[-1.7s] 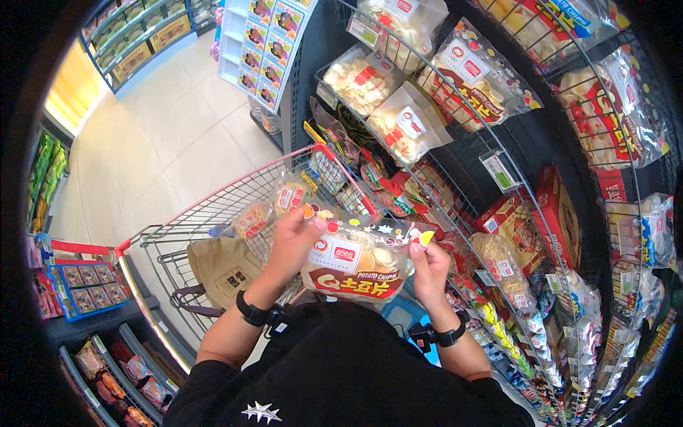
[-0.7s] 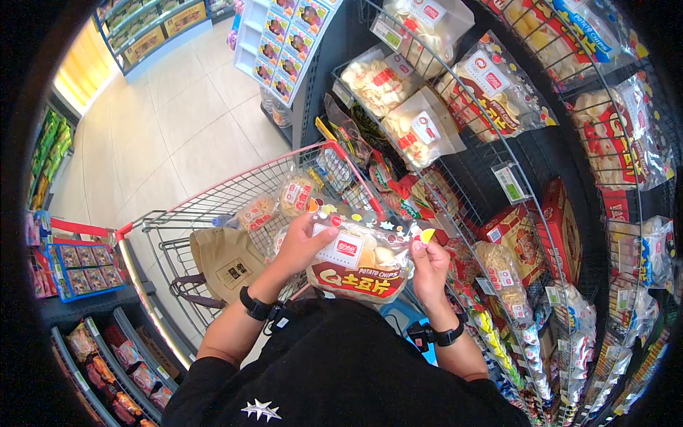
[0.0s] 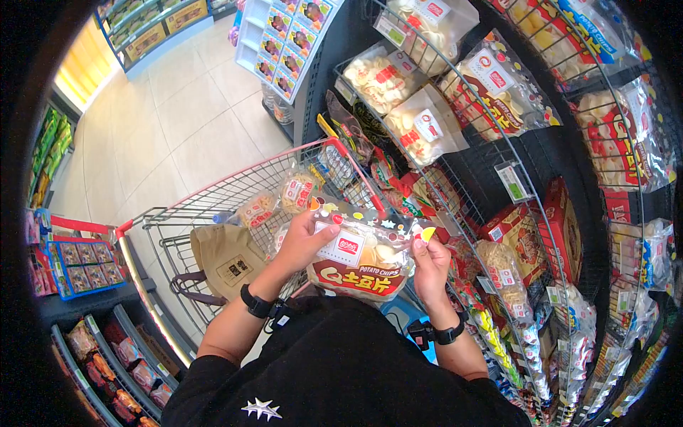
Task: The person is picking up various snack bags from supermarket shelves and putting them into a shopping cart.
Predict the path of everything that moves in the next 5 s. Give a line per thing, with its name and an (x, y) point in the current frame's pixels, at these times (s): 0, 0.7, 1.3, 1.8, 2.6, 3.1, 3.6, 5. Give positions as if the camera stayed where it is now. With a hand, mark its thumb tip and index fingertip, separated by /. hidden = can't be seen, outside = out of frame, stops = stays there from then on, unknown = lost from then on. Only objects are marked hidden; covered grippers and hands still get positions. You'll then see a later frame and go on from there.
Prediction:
potato chips bag with dark red label: (362, 254) (361, 254) (355, 252) (311, 266) (427, 218) (554, 212) (579, 199) (548, 172)
left hand: (338, 225)/(338, 214) (337, 225)/(339, 215) (316, 202)/(325, 208) (283, 199)/(296, 208) (446, 152)/(443, 171) (624, 212)/(610, 207) (627, 196)/(624, 195) (567, 144)/(566, 139)
right hand: (418, 238)/(408, 240) (417, 240)/(408, 239) (396, 266)/(390, 257) (390, 276)/(374, 275) (463, 283)/(488, 249) (568, 272)/(585, 251) (608, 253)/(618, 239) (582, 218)/(578, 214)

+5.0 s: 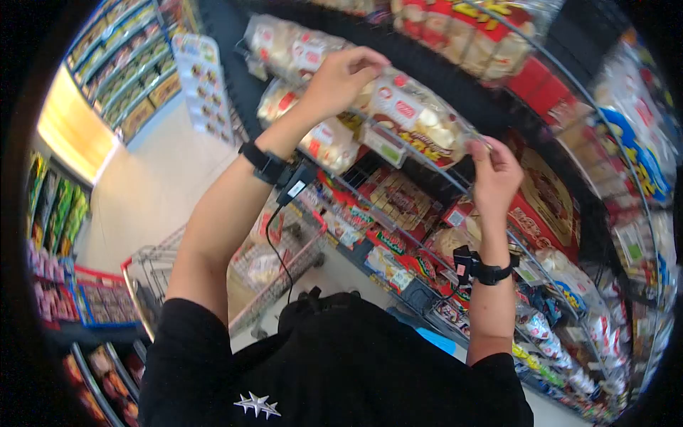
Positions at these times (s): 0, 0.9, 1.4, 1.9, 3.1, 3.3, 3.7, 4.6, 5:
potato chips bag with dark red label: (416, 117) (407, 123) (406, 115) (401, 130) (413, 128) stops
clear bag of snack sticks: hidden (220, 247) (223, 254) (233, 248) (396, 382) (441, 396) (462, 390) (439, 373) (441, 377)
left hand: (368, 71)/(370, 68) (232, 251)/(233, 254) (239, 248)/(238, 248) (251, 243)/(251, 246) (357, 366)/(354, 362) (423, 375)/(417, 371) (450, 363)/(458, 347) (433, 332)/(428, 331) (440, 336)/(436, 335)
right hand: (468, 141)/(464, 139) (451, 150)/(460, 176) (448, 155)/(454, 165) (441, 155)/(447, 168) (427, 365)/(422, 342) (468, 382)/(468, 365) (484, 383)/(477, 378) (465, 383)/(474, 365) (472, 380)/(466, 369)

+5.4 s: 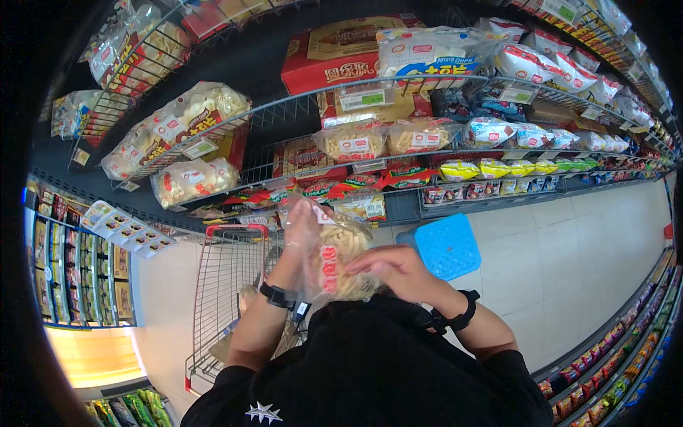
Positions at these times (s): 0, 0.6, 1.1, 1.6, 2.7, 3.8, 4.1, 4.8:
clear bag of snack sticks: (336, 256) (325, 295) (329, 240) (329, 237) (283, 198) (294, 162) (299, 160) (303, 156)
left hand: (308, 198)/(319, 205) (284, 230)/(301, 243) (282, 219)/(291, 222) (285, 213)/(292, 218) (224, 170)/(227, 170) (246, 162)/(244, 162) (248, 158)/(248, 157) (286, 138)/(294, 134)
right hand: (366, 264)/(355, 259) (397, 209)/(378, 233) (379, 257)/(372, 231) (366, 220)/(363, 204) (280, 161)/(281, 162) (294, 147)/(292, 145) (304, 134)/(304, 125) (344, 134)/(346, 135)

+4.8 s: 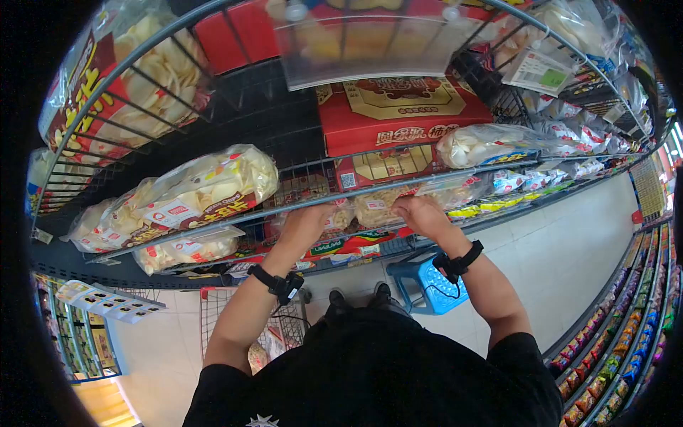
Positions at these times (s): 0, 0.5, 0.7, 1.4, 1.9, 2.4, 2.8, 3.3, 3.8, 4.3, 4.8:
left hand: (329, 212)/(336, 204) (372, 235)/(377, 224) (422, 265)/(429, 262) (403, 283)/(406, 278) (316, 325)/(315, 321) (258, 363)/(257, 357) (249, 358)/(248, 355) (247, 380)/(247, 379) (280, 382)/(282, 378) (291, 373)/(294, 374) (282, 375)/(284, 373)
right hand: (398, 208)/(398, 207) (390, 220)/(384, 224) (379, 238)/(378, 244) (348, 249)/(348, 253) (320, 263)/(317, 266) (291, 269)/(288, 272) (282, 270)/(280, 274) (281, 270)/(279, 275) (276, 289)/(278, 292) (312, 307)/(314, 308) (329, 311)/(331, 313)

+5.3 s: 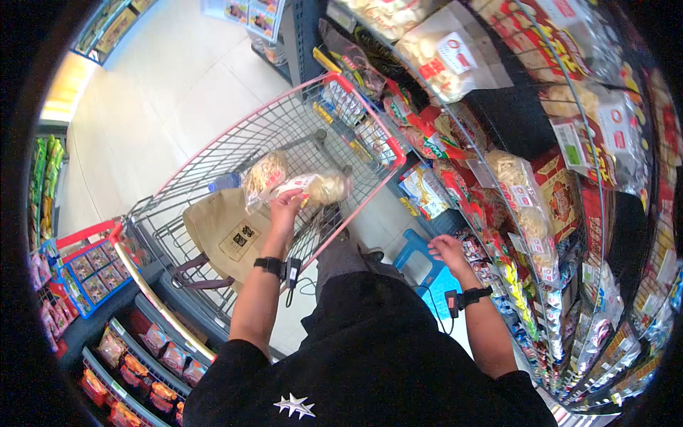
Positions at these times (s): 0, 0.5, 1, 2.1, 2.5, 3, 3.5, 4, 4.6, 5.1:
potato chips bag with dark red label: (312, 190) (456, 234) (491, 328) (499, 341) (497, 338) (499, 337) (500, 335) (504, 330) (501, 333) (547, 303)
left hand: (301, 194)/(302, 188) (471, 292)/(482, 276) (512, 350)/(522, 338) (531, 338)/(527, 333) (530, 334)/(523, 333) (533, 336)/(525, 335) (536, 335)/(529, 334) (538, 311)/(528, 311) (557, 324)/(552, 323) (599, 300)/(590, 300)
right hand: (435, 239)/(432, 239) (484, 290)/(505, 267) (508, 336)/(512, 330) (531, 353)/(525, 348) (531, 351)/(522, 346) (532, 350)/(525, 346) (534, 349)/(526, 345) (532, 364)/(530, 360) (538, 347)/(533, 348) (552, 348)/(569, 336)

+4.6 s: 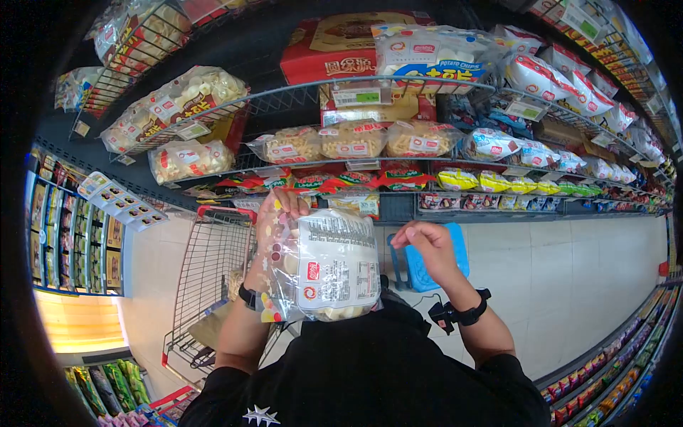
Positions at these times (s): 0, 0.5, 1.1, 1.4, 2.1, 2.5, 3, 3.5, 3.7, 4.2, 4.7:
potato chips bag with dark red label: (323, 263) (304, 195) (259, 53) (289, 61) (294, 63) stops
left hand: (285, 199)/(286, 205) (223, 143)/(240, 150) (123, 55)/(146, 46) (188, 46)/(202, 44) (175, 78)/(181, 65) (182, 73)/(187, 69) (180, 97)/(182, 82) (236, 244)/(238, 239) (224, 252)/(226, 247) (213, 296)/(213, 294) (244, 313)/(248, 314)
right hand: (407, 230)/(399, 238) (331, 221)/(331, 181) (273, 6)/outside (302, 23)/(300, 12) (410, 22)/(413, 17) (409, 12)/(411, 11) outside/(361, 394) outside (97, 367)/(191, 418) (179, 259)/(179, 259) (205, 266)/(207, 267)

